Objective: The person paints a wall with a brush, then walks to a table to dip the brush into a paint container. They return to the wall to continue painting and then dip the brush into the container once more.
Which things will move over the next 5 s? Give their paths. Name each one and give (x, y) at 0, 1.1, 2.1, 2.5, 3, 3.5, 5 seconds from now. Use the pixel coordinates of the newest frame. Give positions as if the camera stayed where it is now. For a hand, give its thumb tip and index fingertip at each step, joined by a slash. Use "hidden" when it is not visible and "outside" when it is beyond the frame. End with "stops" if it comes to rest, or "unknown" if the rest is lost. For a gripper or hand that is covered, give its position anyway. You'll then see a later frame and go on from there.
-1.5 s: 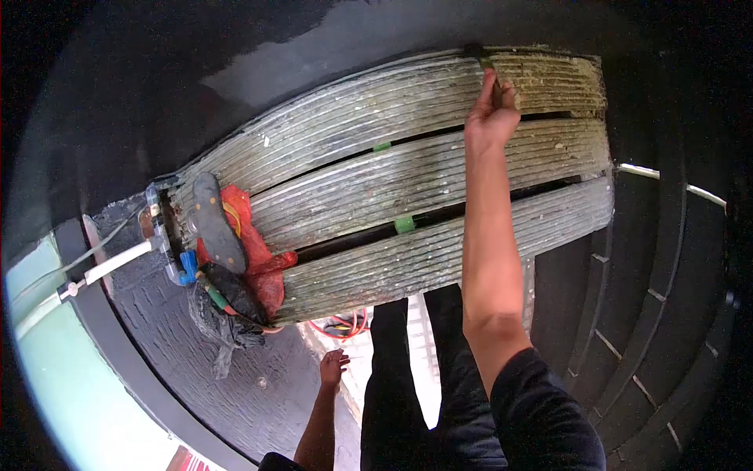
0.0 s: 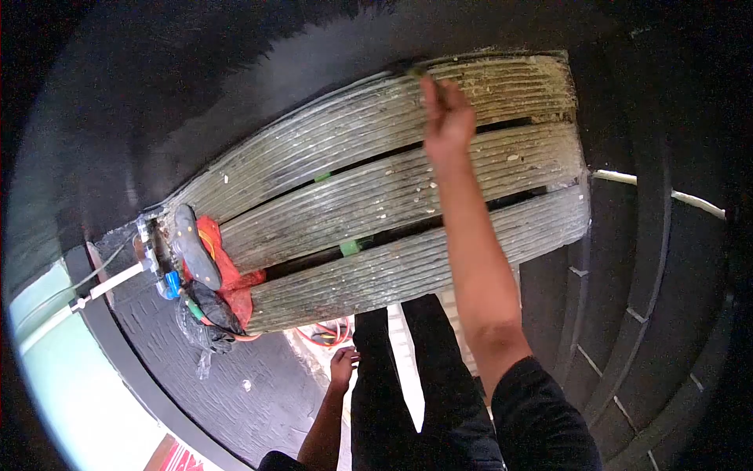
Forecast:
small paintbrush with yellow and red handle: (431, 85) (467, 76) (417, 86) (484, 76) (419, 257) (444, 362) outside
left hand: (350, 348)/(354, 347) (366, 335)/(368, 337) (351, 330)/(355, 329) (332, 338)/(335, 336) (343, 330)/(344, 327) (371, 329)/(368, 322) (475, 432)/(471, 426)
right hand: (453, 89)/(447, 81) (492, 84)/(485, 80) (441, 87)/(436, 83) (508, 90)/(500, 83) (451, 268)/(442, 263) (462, 371)/(457, 367) outside

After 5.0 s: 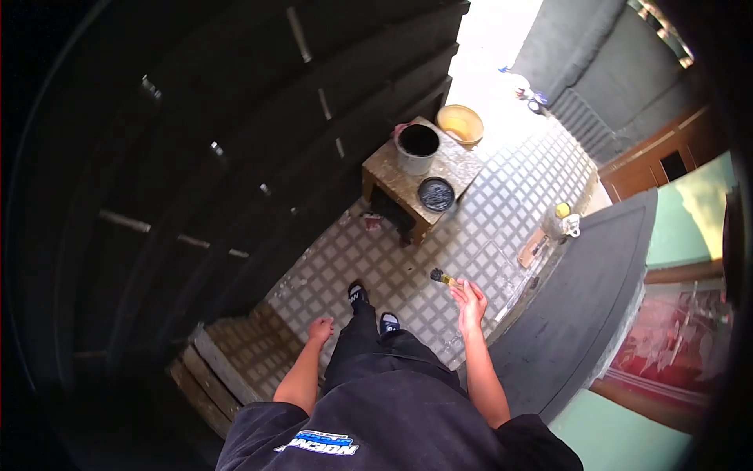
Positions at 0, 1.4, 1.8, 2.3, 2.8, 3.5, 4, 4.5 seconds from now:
small paintbrush with yellow and red handle: (451, 283) (458, 206) (459, 193) (438, 132) (410, 149) (410, 153) (432, 138) (446, 195)
left hand: (332, 316)/(331, 321) (409, 206)/(407, 186) (415, 211)/(413, 181) (411, 213)/(412, 183) (409, 214)/(411, 188) (408, 208)/(412, 188) (407, 211)/(410, 188) (407, 214)/(410, 186)
right hand: (467, 281)/(462, 279) (465, 207)/(462, 207) (463, 192)/(461, 192) (439, 130)/(438, 132) (410, 150)/(412, 151) (410, 152)/(412, 153) (441, 132)/(436, 137) (456, 193)/(451, 195)

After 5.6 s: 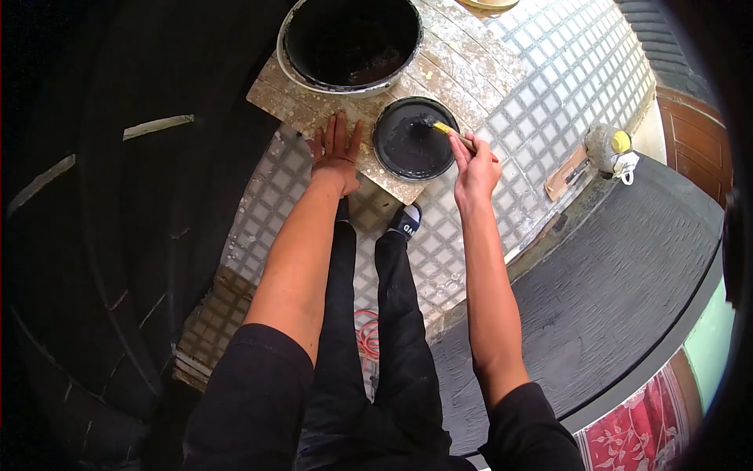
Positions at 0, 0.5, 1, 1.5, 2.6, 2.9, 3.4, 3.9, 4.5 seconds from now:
small paintbrush with yellow and red handle: (452, 133) (442, 134) (408, 170) (430, 180) (397, 293) (272, 351) (241, 400) (226, 398) (209, 401)
right hand: (479, 135)/(466, 134) (443, 144)/(444, 139) (405, 180)/(406, 168) (437, 183)/(436, 179) (412, 296)/(411, 281) (267, 356)/(271, 344) (227, 402)/(231, 394) (216, 398)/(220, 395) (203, 402)/(205, 397)

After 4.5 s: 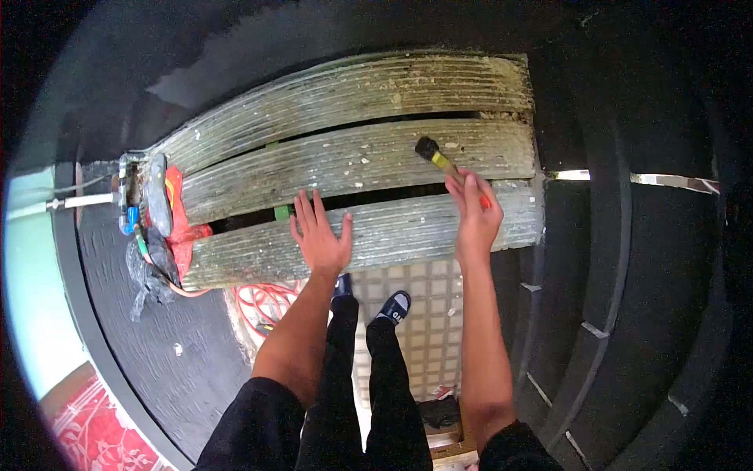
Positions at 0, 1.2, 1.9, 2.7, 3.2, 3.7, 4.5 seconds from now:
small paintbrush with yellow and red handle: (449, 170) (454, 68) (485, 72) (517, 76) (498, 65) (513, 69) (486, 55)
right hand: (472, 176)/(462, 169) (462, 77)/(460, 72) (491, 82)/(490, 75) (528, 86)/(525, 80) (511, 71)/(507, 66) (526, 73)/(523, 69) (508, 63)/(504, 58)

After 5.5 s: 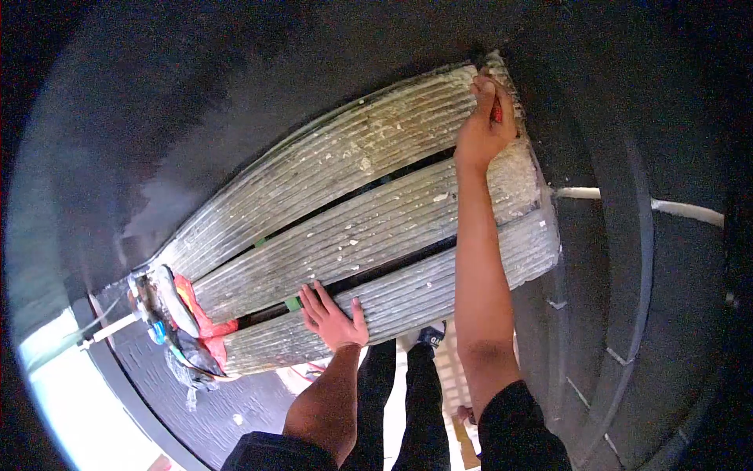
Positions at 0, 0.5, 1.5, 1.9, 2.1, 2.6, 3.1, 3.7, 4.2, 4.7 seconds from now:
small paintbrush with yellow and red handle: (487, 82) (326, 134) (344, 128) (209, 219) (266, 177) (174, 252) (229, 197) (192, 235) (161, 261) (273, 199)
right hand: (484, 85)/(482, 78) (340, 129)/(333, 128) (345, 137)/(344, 130) (215, 224)/(211, 220) (270, 181)/(268, 175) (177, 256)/(175, 251) (227, 205)/(232, 192) (192, 244)/(191, 237) (164, 265)/(162, 260) (278, 206)/(280, 196)

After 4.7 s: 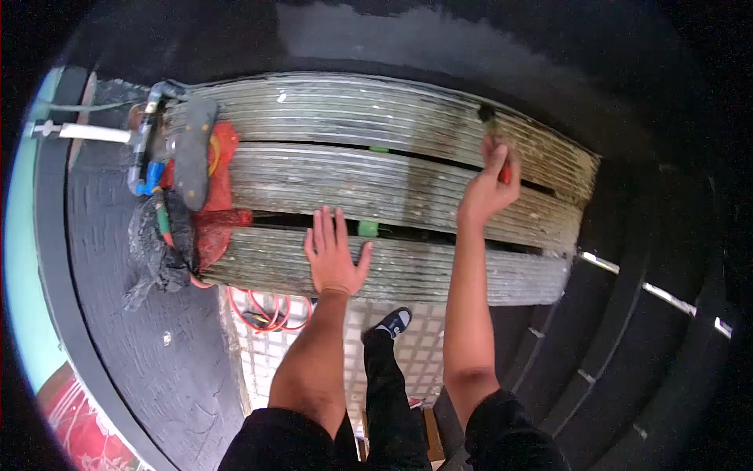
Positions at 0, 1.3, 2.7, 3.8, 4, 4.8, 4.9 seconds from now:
small paintbrush with yellow and red handle: (494, 137) (416, 460) outside outside outside outside outside
left hand: (367, 243)/(336, 209) (278, 308)/(268, 302) (440, 452)/(432, 449) (393, 469)/(409, 470) (384, 468)/(408, 469) stops
right hand: (503, 147)/(498, 140) (430, 466)/(423, 459) outside outside outside outside outside

